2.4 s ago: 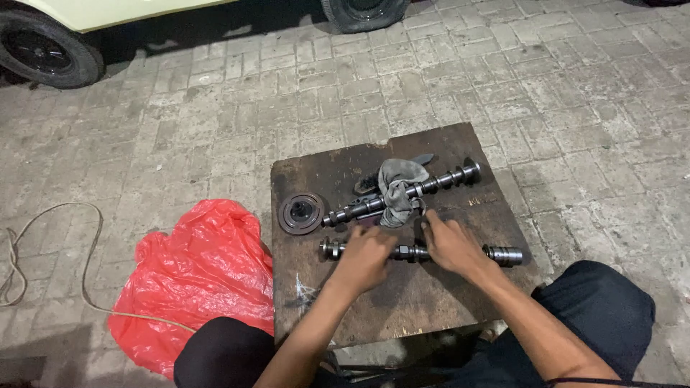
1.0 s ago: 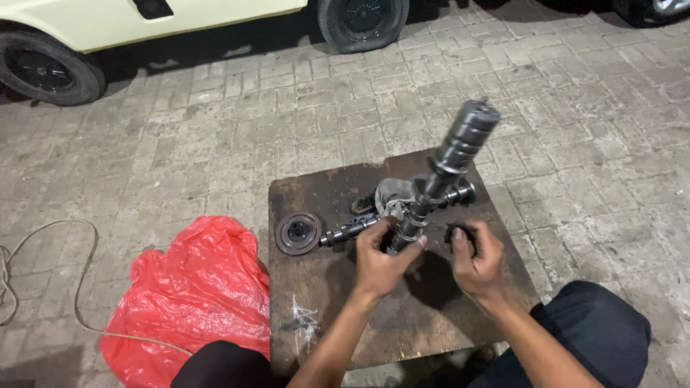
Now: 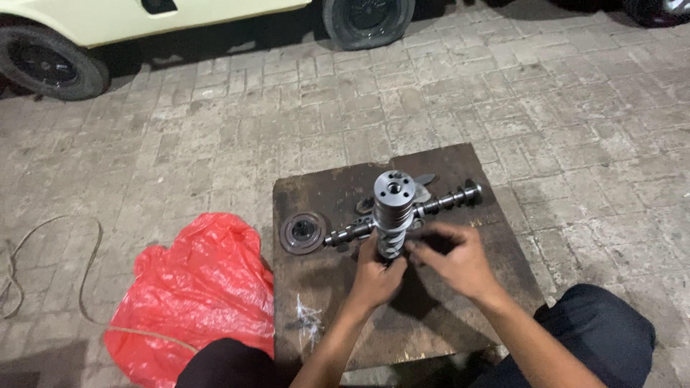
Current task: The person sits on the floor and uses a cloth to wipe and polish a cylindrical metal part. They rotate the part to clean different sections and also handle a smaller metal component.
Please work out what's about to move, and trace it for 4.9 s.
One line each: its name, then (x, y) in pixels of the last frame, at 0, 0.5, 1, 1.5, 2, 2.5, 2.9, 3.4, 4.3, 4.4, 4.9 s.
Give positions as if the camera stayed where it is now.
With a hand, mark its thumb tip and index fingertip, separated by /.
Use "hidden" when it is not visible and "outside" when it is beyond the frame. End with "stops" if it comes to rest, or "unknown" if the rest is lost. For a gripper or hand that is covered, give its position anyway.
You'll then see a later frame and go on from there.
steel camshaft: (392, 219) (394, 222) (399, 226) (403, 223) (392, 216) (399, 232) (375, 241) (382, 239) (370, 238) (366, 233) (361, 238)
small dark sandpaper piece: (414, 244) (407, 244) (408, 244) (411, 243) (414, 241) (411, 261) (409, 276) (413, 266) (413, 263) (412, 267) (408, 272)
left hand: (402, 258)/(409, 231) (394, 261)/(402, 225) (391, 260)/(402, 229) (392, 258)/(400, 238) (400, 261)/(396, 221) (413, 259)/(414, 249) (407, 239)/(407, 247) (404, 228)/(407, 221) (404, 237)/(402, 243) (403, 237)/(397, 219) (401, 236)/(395, 252)
right hand: (411, 249)/(408, 240) (404, 242)/(401, 237) (394, 241)/(392, 234) (403, 249)/(401, 246) (413, 244)/(412, 245) (407, 254)/(401, 253) (395, 288)/(398, 291) (395, 275)/(399, 276) (401, 277)/(401, 273) (401, 284)/(403, 280) (395, 287)/(398, 283)

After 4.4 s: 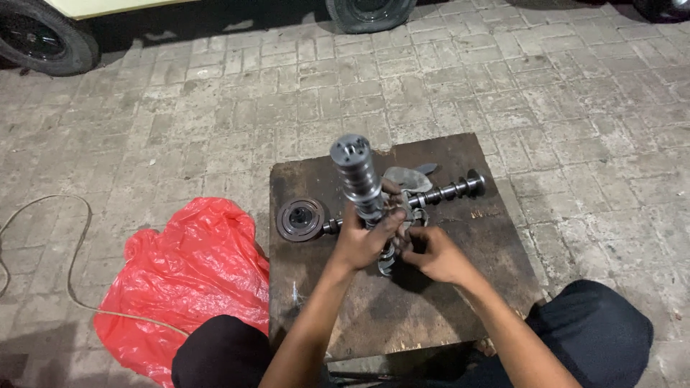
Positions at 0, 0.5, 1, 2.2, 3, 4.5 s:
steel camshaft: (370, 207) (365, 211) (380, 223) (351, 196) (363, 204) (358, 203)
left hand: (407, 210)/(402, 193) (406, 210)/(399, 225) (414, 233)/(411, 227) (379, 192)/(387, 202) (394, 207)/(400, 197) (386, 206)/(397, 201)
right hand: (400, 261)/(402, 257) (394, 264)/(397, 260) (394, 264)/(400, 267) (388, 256)/(393, 246) (400, 257)/(400, 255) (411, 276)/(414, 269)

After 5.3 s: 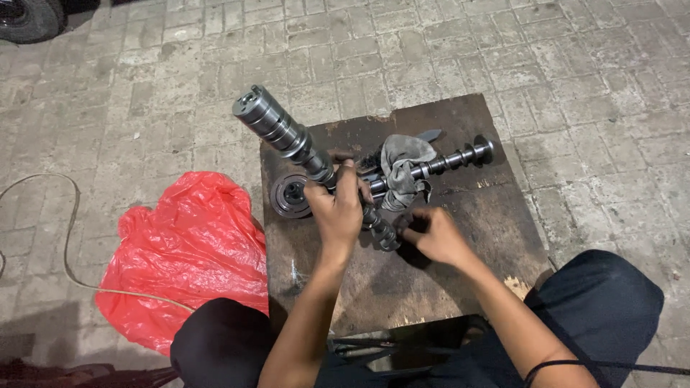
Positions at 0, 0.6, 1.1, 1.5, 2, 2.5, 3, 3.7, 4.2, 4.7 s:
steel camshaft: (321, 172) (338, 165) (341, 193) (314, 178) (328, 164) (345, 166) (348, 168) (352, 174) (378, 201) (391, 191)
small dark sandpaper piece: (405, 224) (412, 225) (412, 218) (406, 213) (410, 208) (413, 206) (412, 208) (414, 210) (422, 207) (433, 179)
left hand: (349, 167)/(357, 162) (368, 162)/(357, 153) (392, 176)/(374, 190) (349, 159)/(339, 175) (369, 167)/(353, 154) (380, 173)/(377, 171) (381, 173)/(379, 161) (390, 182)/(392, 175) (422, 197)/(434, 195) (429, 198)/(438, 197)
right hand: (400, 248)/(404, 243) (406, 232)/(409, 234) (401, 223)/(408, 223) (396, 216)/(400, 216) (400, 208)/(403, 206) (403, 212)/(407, 206) (398, 224)/(399, 216) (404, 216)/(401, 209) (409, 214)/(409, 214) (436, 179)/(447, 167)

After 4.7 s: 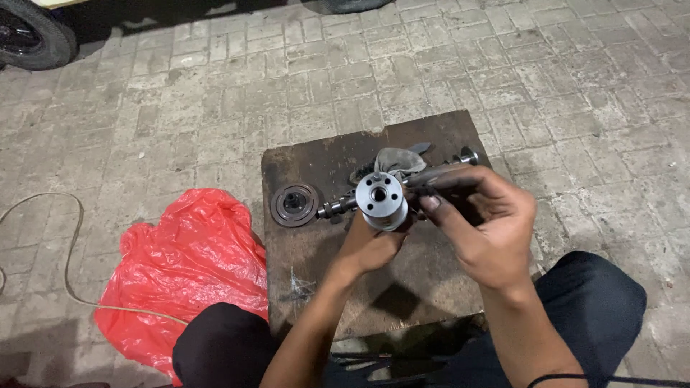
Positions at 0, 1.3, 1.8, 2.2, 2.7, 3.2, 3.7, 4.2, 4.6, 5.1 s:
steel camshaft: (384, 208) (397, 187) (408, 204) (412, 210) (436, 234) (430, 234) (436, 235) (413, 224) (416, 222) (408, 231)
small dark sandpaper piece: (418, 196) (395, 195) (418, 187) (416, 200) (448, 234) (424, 243) (434, 240) (417, 204) (430, 215) (419, 216)
left hand: (420, 215)/(428, 214) (431, 212)/(435, 201) (435, 205)/(438, 209) (435, 212)/(440, 197) (450, 239)/(456, 224) (455, 243)/(453, 232) (446, 235)/(446, 227) (443, 229)/(446, 226) (440, 221)/(440, 231) (439, 225)/(449, 226)
right hand: (421, 196)/(431, 185) (382, 208)/(403, 201) (418, 201)/(429, 176) (425, 194)/(376, 206) (446, 230)/(389, 230) (420, 239)/(410, 250) (438, 243)/(414, 255) (405, 211)/(394, 201) (444, 229)/(436, 205) (424, 228)/(410, 223)

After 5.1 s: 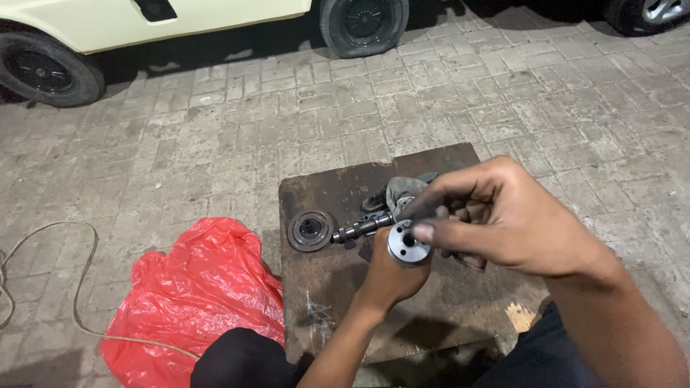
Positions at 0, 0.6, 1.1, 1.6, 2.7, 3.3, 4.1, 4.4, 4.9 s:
steel camshaft: (408, 247) (392, 238) (387, 223) (379, 204) (411, 206) (412, 207) (412, 227) (402, 214) (410, 215)
small dark sandpaper piece: (415, 224) (389, 212) (390, 185) (401, 210) (447, 185) (443, 202) (447, 211) (433, 197) (443, 205)
left hand: (436, 241)/(445, 242) (424, 240)/(436, 235) (416, 234)/(421, 211) (400, 223)/(405, 213) (417, 216)/(420, 184) (417, 222)/(426, 191) (432, 242)/(434, 227) (412, 233)/(423, 225) (416, 231)/(426, 218)
right hand: (420, 233)/(408, 231) (390, 228)/(386, 234) (400, 188)/(389, 196) (394, 221)/(394, 209) (439, 193)/(440, 185) (428, 197)/(439, 199) (442, 217)/(431, 208) (431, 205)/(421, 195) (432, 210)/(444, 209)

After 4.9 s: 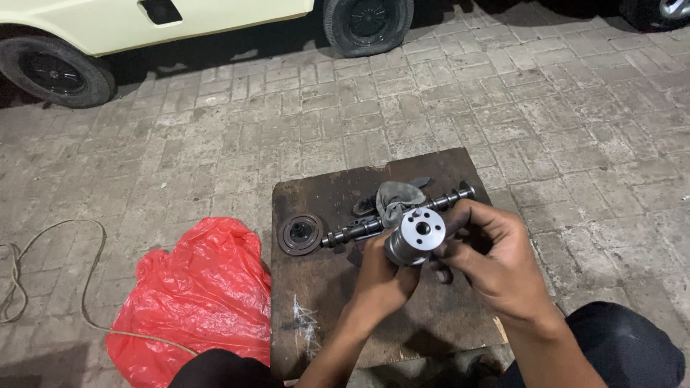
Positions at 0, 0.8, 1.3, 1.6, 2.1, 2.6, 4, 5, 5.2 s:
steel camshaft: (411, 241) (408, 224) (406, 230) (410, 235) (416, 227) (422, 236) (423, 225) stops
small dark sandpaper piece: (444, 241) (435, 225) (434, 235) (438, 230) (442, 231) hidden (449, 229) stops
left hand: (417, 260)/(428, 245) (419, 247)/(426, 215) (418, 252)/(425, 219) (422, 248)/(425, 219) (429, 254)/(429, 240) (420, 273)/(421, 261) (425, 263)/(410, 271) (426, 263)/(408, 273) (422, 256)/(410, 267)
right hand: (431, 247)/(445, 246) (429, 232)/(432, 225) (435, 239)/(438, 222) (436, 230)/(443, 216) (441, 231)/(446, 218) (449, 227)/(454, 218) (436, 240)/(446, 230) (452, 225)/(451, 214) (442, 237)/(438, 220)

